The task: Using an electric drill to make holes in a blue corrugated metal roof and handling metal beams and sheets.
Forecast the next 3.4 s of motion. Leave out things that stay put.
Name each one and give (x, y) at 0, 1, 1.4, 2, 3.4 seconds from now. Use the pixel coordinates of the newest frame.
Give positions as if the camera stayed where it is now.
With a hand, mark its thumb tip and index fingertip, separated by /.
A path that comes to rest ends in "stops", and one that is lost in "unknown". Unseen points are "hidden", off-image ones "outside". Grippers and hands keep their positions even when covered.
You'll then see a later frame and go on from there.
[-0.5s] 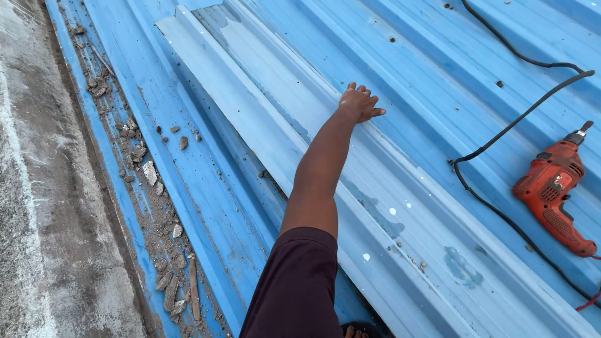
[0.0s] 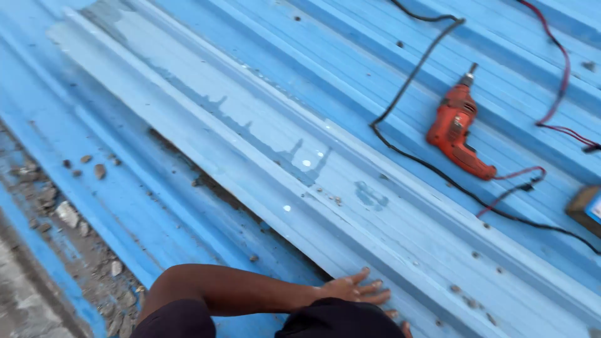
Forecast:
long light blue corrugated metal sheet: (385, 230) (416, 257) (342, 204) (362, 213) outside
left hand: (363, 314)/(389, 299) (258, 209)/(290, 211) (258, 234)/(287, 218) (422, 222)/(432, 203) (412, 282)/(386, 249)
right hand: (384, 322)/(369, 319) outside unknown

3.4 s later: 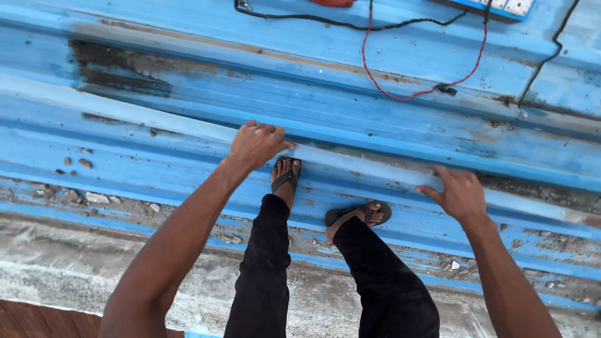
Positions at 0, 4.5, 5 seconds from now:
long light blue corrugated metal sheet: (338, 161) outside outside
left hand: (293, 147)/(276, 136) outside outside

